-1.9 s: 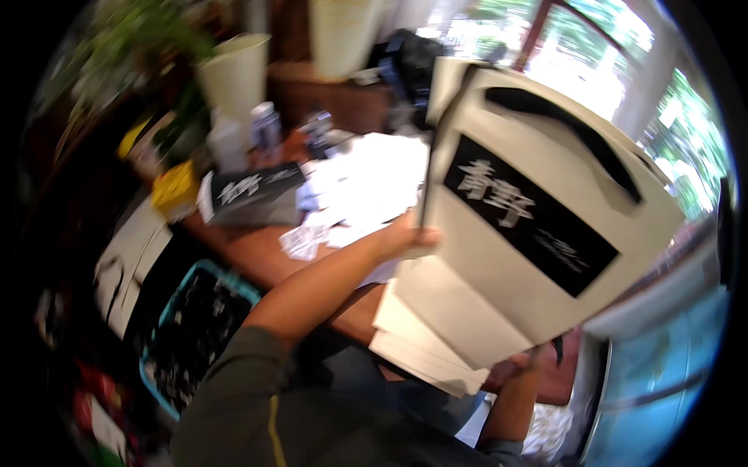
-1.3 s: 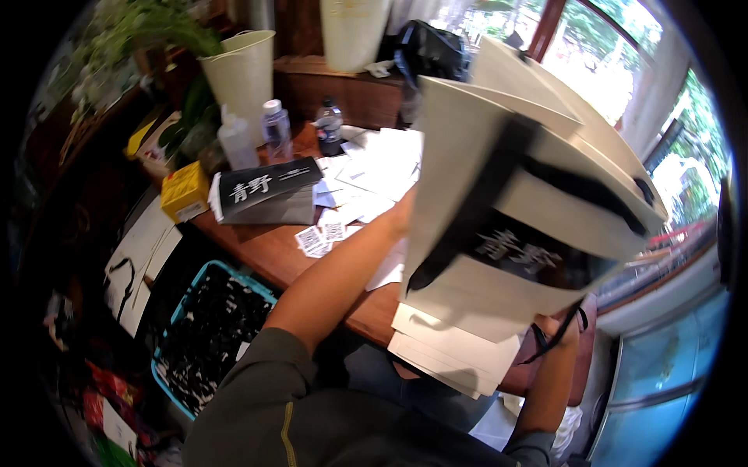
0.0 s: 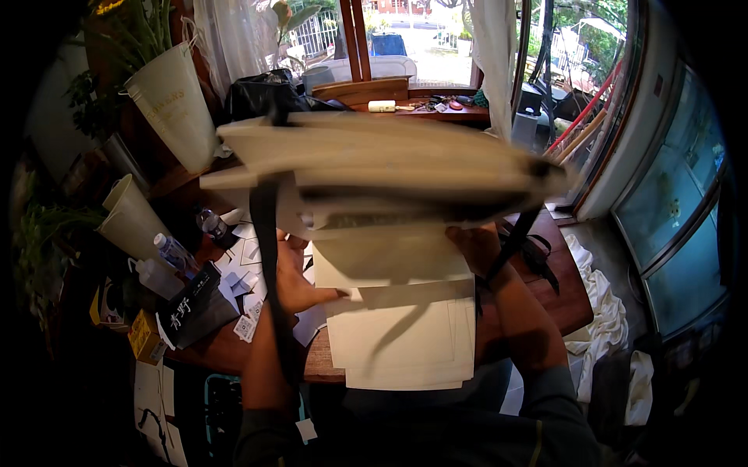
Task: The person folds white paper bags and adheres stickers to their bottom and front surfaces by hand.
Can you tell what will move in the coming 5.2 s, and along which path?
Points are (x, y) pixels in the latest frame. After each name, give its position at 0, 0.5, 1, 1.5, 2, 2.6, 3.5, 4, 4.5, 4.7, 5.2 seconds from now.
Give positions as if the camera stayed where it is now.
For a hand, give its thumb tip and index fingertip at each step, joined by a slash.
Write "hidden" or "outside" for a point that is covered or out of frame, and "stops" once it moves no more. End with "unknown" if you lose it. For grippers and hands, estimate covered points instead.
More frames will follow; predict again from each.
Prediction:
white paper bag with black ribbon handles: (386, 175) (367, 125) (354, 172) stops
black logo sticker: (189, 301) (189, 301) (189, 301) (192, 291) (287, 251) (408, 235) (367, 249) (448, 211) (487, 224) (444, 276) (410, 239)
white sticker backing sheet: hidden hidden hidden hidden hidden hidden hidden (349, 221) (252, 234) stops
left hand: (332, 255)/(312, 219) (326, 173)/(344, 151) (322, 259)/(325, 238) (194, 311)/(190, 301) (281, 270)/(281, 266) (339, 244)/(340, 239) (394, 287)/(395, 282) (280, 227)/(281, 232) (370, 261)/(365, 226) (422, 346)/(417, 268) (360, 265)/(365, 244)
right hand: (448, 226)/(438, 223) (487, 187)/(482, 191) (429, 245)/(433, 232) (423, 256)/(422, 240) (414, 256)/(407, 245) (448, 229)/(449, 210) (404, 279)/(398, 272) (507, 208)/(501, 207) (535, 251)/(538, 232) (426, 325)/(418, 314) (469, 238)/(473, 230)

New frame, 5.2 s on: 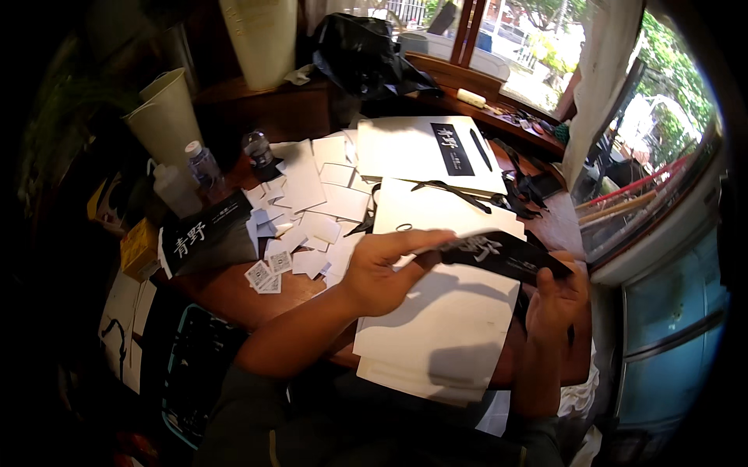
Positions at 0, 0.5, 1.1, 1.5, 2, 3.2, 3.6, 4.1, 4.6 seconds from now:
black logo sticker: (497, 252) (451, 226) (448, 270) (457, 255) (444, 285) (439, 292) stops
left hand: (431, 258)/(448, 238) (403, 210)/(399, 211) (395, 253)/(394, 256) (397, 231)/(394, 232) (389, 256)/(379, 260) (382, 268)/(372, 268) (384, 272)/(378, 268) stops
right hand: (540, 271)/(544, 264) (505, 244)/(509, 228) (505, 293)/(512, 277) (527, 271)/(534, 263) (505, 295)/(520, 273) (498, 302)/(510, 280) stops

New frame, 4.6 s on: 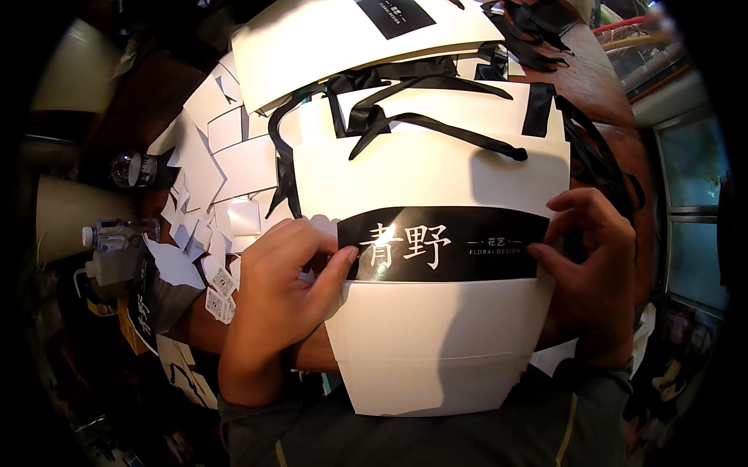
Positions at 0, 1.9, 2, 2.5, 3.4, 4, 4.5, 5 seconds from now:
white paper bag with black ribbon handles: (438, 263) (438, 263) (438, 263) (438, 263) (532, 255) (424, 192) (413, 207) (437, 220)
black logo sticker: (442, 243) (467, 305) (467, 305) (467, 305) (440, 214) (420, 157) (401, 158) (442, 160)
left hand: (344, 252)/(330, 253) (312, 193)/(299, 197) (302, 189)/(287, 198) (456, 286)/(470, 214) (219, 174)/(229, 143) (335, 285)/(332, 176) (334, 311)/(339, 201) (326, 326)/(328, 216)
right hand: (536, 247)/(552, 206) outside unknown

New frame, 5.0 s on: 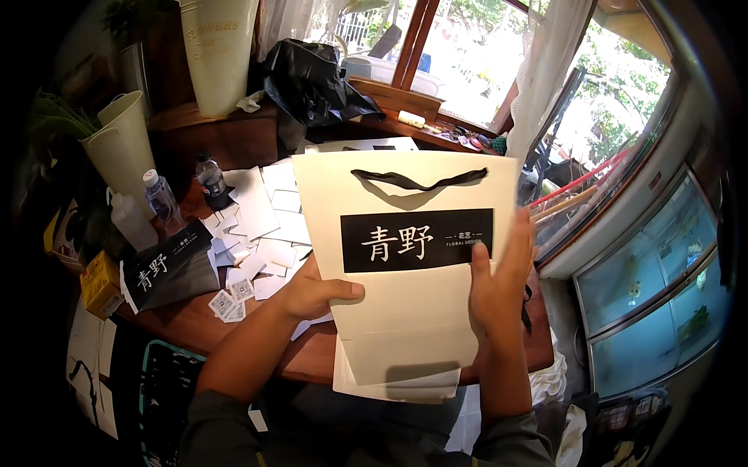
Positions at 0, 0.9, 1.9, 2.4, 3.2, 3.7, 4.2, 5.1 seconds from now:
white paper bag with black ribbon handles: (409, 266) (381, 300) (487, 251) (381, 324) (401, 303) stops
black logo sticker: (416, 239) (386, 269) (519, 203) hidden hidden hidden hidden hidden
black logo sticker: (166, 264) (166, 264) (166, 264) (166, 264) (166, 264) (186, 264) (200, 230) (444, 265)
left hand: (361, 289)/(376, 242) (368, 251)/(301, 201) (312, 217)/(330, 204) (370, 262)/(366, 256) (274, 219)/(265, 210) (178, 271)/(168, 250) (182, 238)/(180, 230) (378, 257)/(380, 252)
right hand: (474, 245)/(513, 211) (428, 289)/(437, 259) (533, 265)/(521, 248) (393, 322)/(392, 279) (431, 276)/(437, 248) (447, 251)/(455, 241) (456, 255)/(458, 246) (469, 259)/(467, 249)

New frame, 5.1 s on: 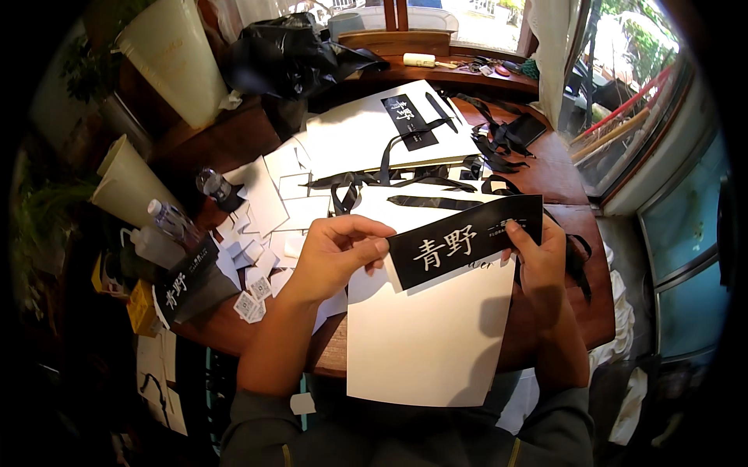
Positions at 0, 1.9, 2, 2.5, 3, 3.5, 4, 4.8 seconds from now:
black logo sticker: (465, 241) (380, 251) (382, 249) (535, 208) (531, 300) (474, 310) (442, 307) (448, 226)
white sticker backing sheet: hidden hidden hidden (317, 177) (236, 169) stops
left hand: (384, 240)/(387, 232) (436, 300)/(446, 291) (435, 301)/(445, 292) (271, 190)/(275, 177) (418, 399)/(451, 303) (400, 312)/(417, 293) (371, 308)/(352, 283) (358, 231)/(349, 225)
right hand: (506, 222)/(503, 209) (454, 288)/(454, 281) (455, 288)/(455, 282) (621, 245)/(605, 222) (500, 382)/(501, 375) (527, 296)/(552, 263) (528, 311)/(527, 297) (516, 246)/(519, 252)

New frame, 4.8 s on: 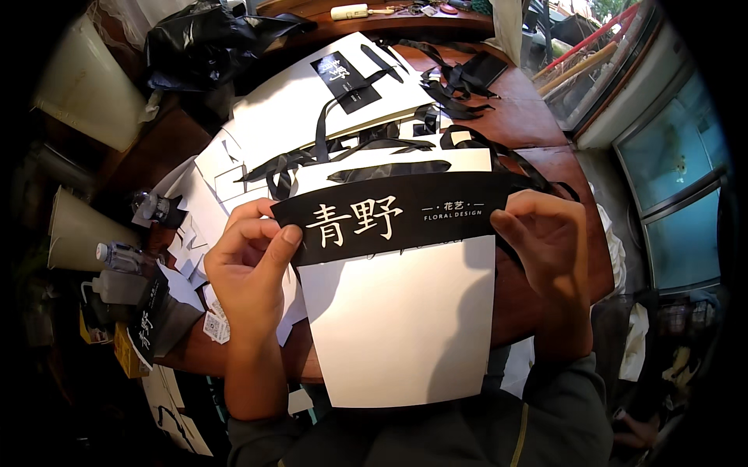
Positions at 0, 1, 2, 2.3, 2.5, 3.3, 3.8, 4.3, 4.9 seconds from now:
white paper bag with black ribbon handles: (397, 274) (397, 274) (397, 274) (397, 274) (397, 274) (397, 274) (397, 274) (398, 277) (392, 249)
black logo sticker: (395, 216) (397, 231) (396, 234) (397, 233) (397, 233) (397, 234) (395, 235) (397, 232) (379, 203)
left hand: (294, 231)/(282, 227) (319, 235)/(314, 238) (327, 238)/(322, 243) (326, 240)/(320, 246) (327, 240)/(321, 247) (328, 240)/(321, 247) (411, 308)/(398, 234) (306, 223)/(290, 237) (295, 214)/(270, 177)
right hand: (493, 214)/(498, 220) (482, 239)/(491, 232) (478, 241)/(493, 228) (477, 242)/(490, 234) (477, 241)/(491, 234) (473, 239)/(487, 240) (400, 318)/(407, 227) (474, 213)/(500, 223) (461, 247)/(466, 212)

